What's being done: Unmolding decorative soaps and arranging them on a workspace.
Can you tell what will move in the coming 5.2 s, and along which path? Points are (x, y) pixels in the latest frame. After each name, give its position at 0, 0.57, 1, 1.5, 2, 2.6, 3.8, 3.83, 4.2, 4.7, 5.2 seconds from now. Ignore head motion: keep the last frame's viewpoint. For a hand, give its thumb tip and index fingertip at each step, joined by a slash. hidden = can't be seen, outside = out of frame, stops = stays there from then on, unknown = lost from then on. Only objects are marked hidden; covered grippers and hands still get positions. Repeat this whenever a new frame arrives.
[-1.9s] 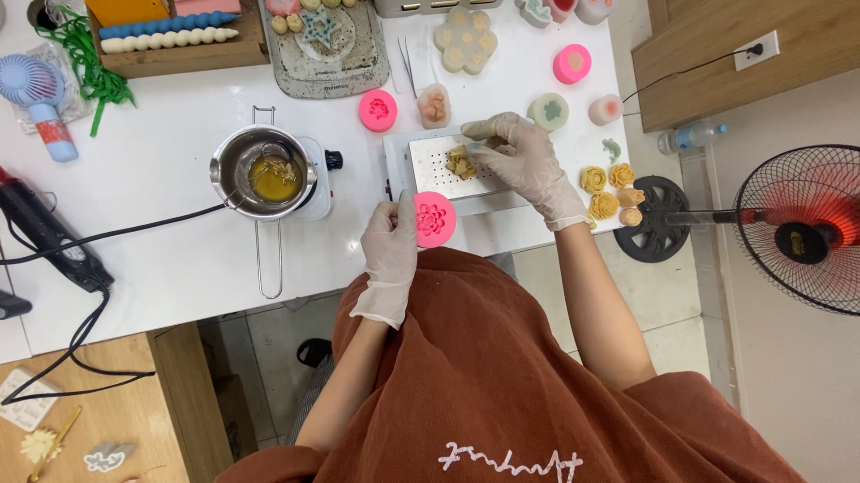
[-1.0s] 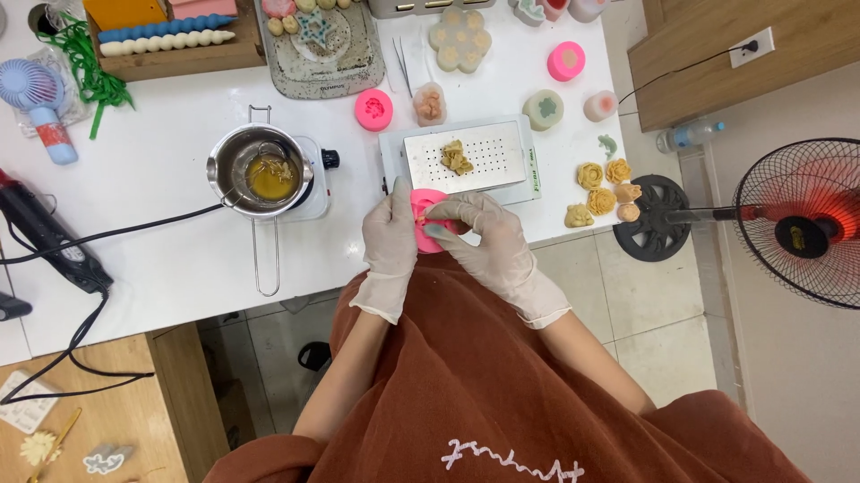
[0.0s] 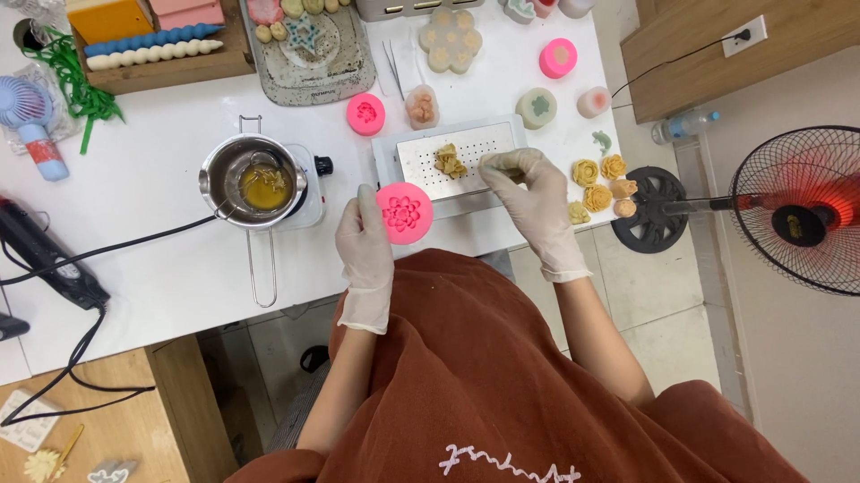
pink round silicone flower mold: (403, 212) (391, 215) (417, 199) (445, 237) (539, 230) (557, 146) (502, 92) stops
crumbled yellow flower soap: (449, 162) (449, 162) (449, 162) (449, 162) (449, 162) (449, 162) (456, 170) (455, 170) (450, 180) (459, 135) (506, 84)
left hand: (368, 190)/(383, 217) (355, 196)/(371, 216) (381, 191)/(396, 204) (421, 220)/(431, 227) (454, 226)/(463, 249) (463, 197)/(459, 188) (477, 189)/(435, 150) (476, 188)/(435, 149) (468, 193)/(440, 156) (478, 155)/(458, 115) (517, 105)/(510, 74)
right hand: (484, 172)/(487, 166) (457, 167)/(457, 150) (465, 207)/(484, 137) (426, 270)/(456, 182) (536, 233)/(543, 199) (568, 133)/(579, 124) (569, 94)/(573, 63) (573, 99)/(577, 68) (578, 137)/(587, 106) (624, 189)/(640, 160) (642, 204)/(652, 185)

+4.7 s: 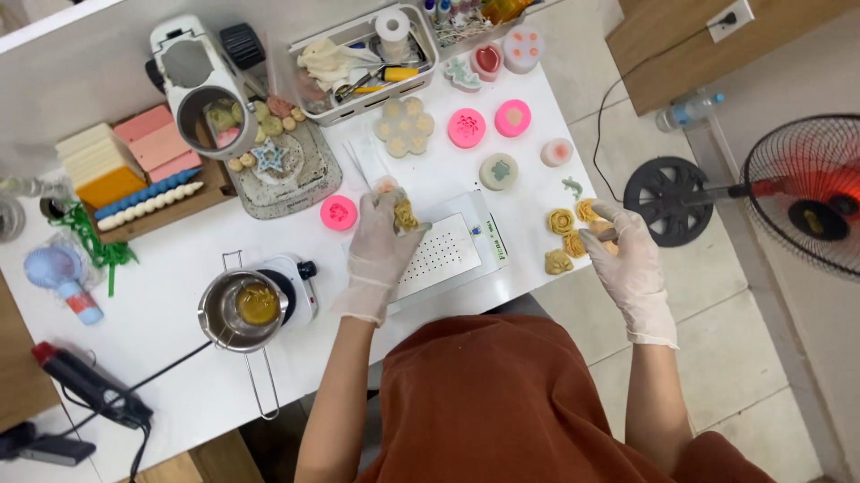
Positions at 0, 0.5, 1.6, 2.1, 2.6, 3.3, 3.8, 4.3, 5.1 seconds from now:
crumbled yellow flower soap: (404, 215) (459, 130) (469, 123) stops
pink round silicone flower mold: (512, 118) (512, 118) (519, 106) (524, 129) (498, 192) (483, 231) (499, 236) (507, 242) (508, 233)
peach flower soap: (515, 117) (515, 117) (516, 113) (516, 144) (488, 201) (482, 235) (492, 239) (498, 246) (498, 236)
left hand: (428, 229)/(401, 195) (474, 147)/(462, 117) (486, 147)/(466, 100) (512, 143)/(480, 122) (501, 201)/(481, 177) (472, 216)/(473, 208) (467, 214)/(471, 235) (463, 217)/(469, 245) (455, 207)/(474, 226)
right hand: (582, 237)/(595, 203) (612, 240)/(622, 216) (504, 137)/(531, 87) (514, 169)/(532, 87) (515, 211)/(515, 148) (504, 216)/(497, 214) (516, 224)/(510, 223) (539, 226)/(517, 229) (545, 221)/(519, 220)

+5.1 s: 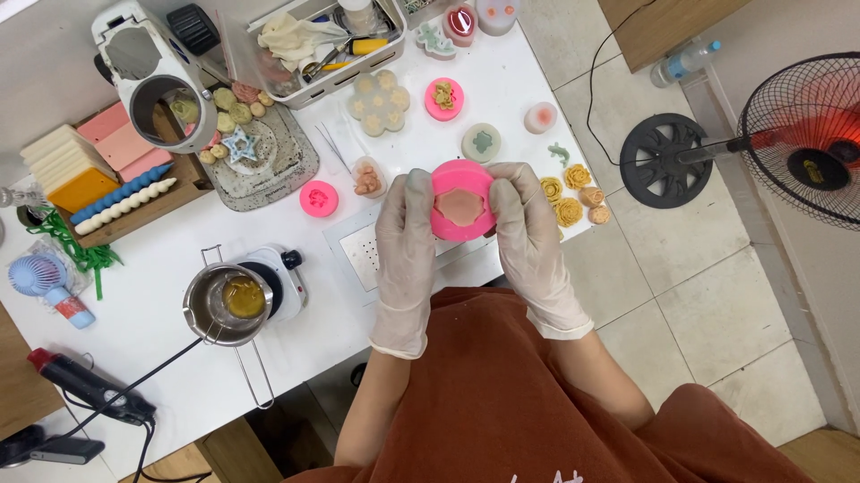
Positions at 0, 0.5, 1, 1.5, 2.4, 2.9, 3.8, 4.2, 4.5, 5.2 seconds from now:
pink round silicone flower mold: (461, 201) (446, 243) (429, 263) (420, 253) (406, 239) (418, 247) (419, 259) (421, 263) (421, 259) (425, 254)
peach flower soap: (458, 207) hidden hidden hidden hidden (402, 235) (411, 239) stops
left hand: (409, 179)/(434, 199) (428, 250)/(431, 207) (423, 272)/(421, 246) (415, 253)/(406, 244) (404, 244)/(386, 225) (403, 260)/(392, 235) (408, 267)/(400, 281) (413, 276)/(402, 288) (411, 272)/(410, 275) (422, 261)/(411, 248)
right hand: (502, 186)/(480, 188) (469, 240)/(464, 199) (440, 275)/(429, 249) (429, 253)/(418, 231) (416, 239)/(405, 216) (424, 251)/(421, 228) (425, 258)/(437, 239) (428, 264)/(437, 245) (431, 264)/(437, 243) (425, 255)/(428, 235)

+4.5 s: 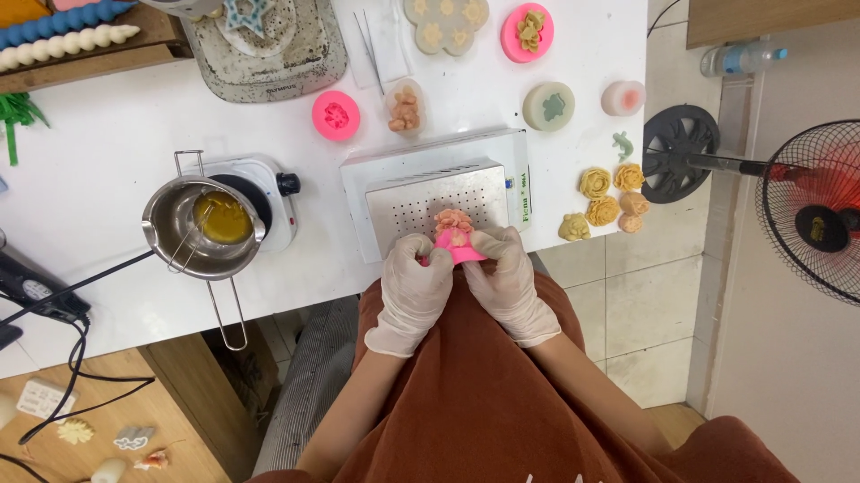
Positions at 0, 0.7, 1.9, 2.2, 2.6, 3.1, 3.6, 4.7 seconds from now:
pink round silicone flower mold: (456, 247) (465, 247) (463, 265) (469, 316) (488, 344) (480, 318) (381, 280) (338, 262)
peach flower soap: (453, 221) (454, 218) (458, 204) stops
left hand: (438, 256)/(437, 262) (456, 251)/(452, 235) (453, 265)/(451, 260) (438, 318)/(443, 306) (454, 356)/(464, 354) (463, 366)/(442, 314) (367, 273)/(378, 257) (311, 254)/(323, 236)
right hand: (462, 254)/(483, 240) (464, 247)/(480, 231) (473, 262)/(487, 253) (472, 311)/(483, 319) (491, 354)/(493, 351) (493, 325)/(483, 336) (442, 296)/(434, 251) (483, 225)/(493, 212)

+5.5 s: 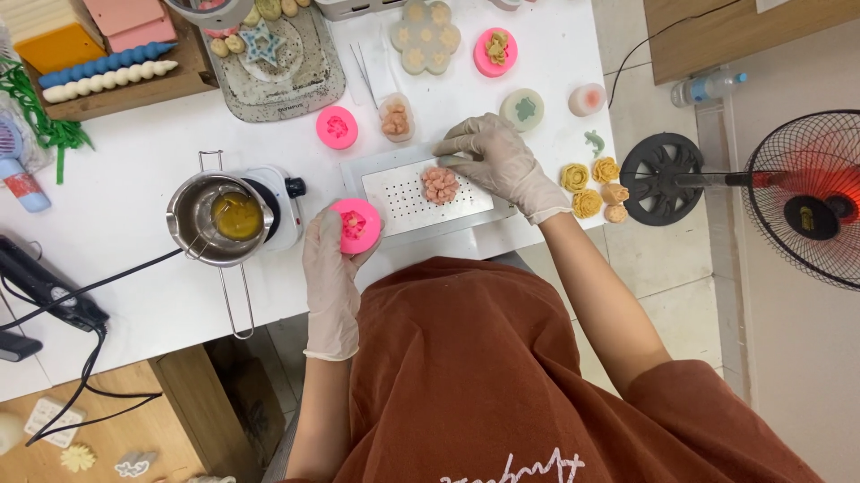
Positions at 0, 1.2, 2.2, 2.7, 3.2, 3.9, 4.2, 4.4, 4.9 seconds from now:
pink round silicone flower mold: (353, 227) (381, 225) (394, 227) (386, 241) (407, 206) (441, 202) (403, 217) (393, 215) (385, 210)
yellow rose soap: (574, 177) (585, 183) (565, 152) (480, 92) (461, 102) stops
left hand: (331, 214)/(341, 207) (364, 211)/(369, 202) (373, 215)/(376, 207) (366, 230)/(366, 220) (384, 192)/(391, 187) (433, 187)/(434, 190) (392, 204)/(392, 203) (380, 201)/(380, 201) (373, 201)/(366, 191)
right hand: (444, 167)/(439, 151) (565, 201)/(590, 167) (561, 174)/(570, 129) (483, 114)/(476, 68) (472, 103)/(476, 64) (454, 209)/(459, 187) (481, 194)/(483, 179) (462, 194)/(465, 177) (461, 205)/(464, 180)

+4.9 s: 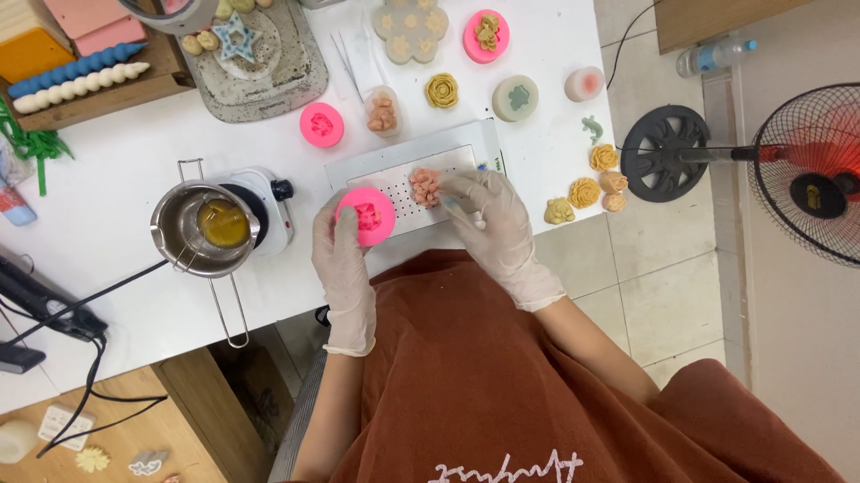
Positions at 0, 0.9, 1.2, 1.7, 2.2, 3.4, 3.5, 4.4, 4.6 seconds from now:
pink round silicone flower mold: (364, 216) (415, 193) (414, 201) (414, 212) (423, 209) (363, 208) (360, 214) (364, 212) (380, 209)
left hand: (349, 208)/(343, 196) (392, 174)/(410, 185) (394, 182)/(413, 195) (401, 190)/(414, 210) (415, 186)/(422, 215) (342, 195)/(339, 199) (336, 202)/(333, 203) (349, 209)/(337, 197) (367, 214)/(362, 191)
right hand: (442, 209)/(442, 183) (430, 216)/(445, 182) (426, 219)/(434, 194) (428, 229)/(434, 206) (438, 232)/(443, 207) (506, 196)/(511, 184) (502, 194)/(507, 179) (454, 179)/(459, 160) (449, 198)/(450, 176)

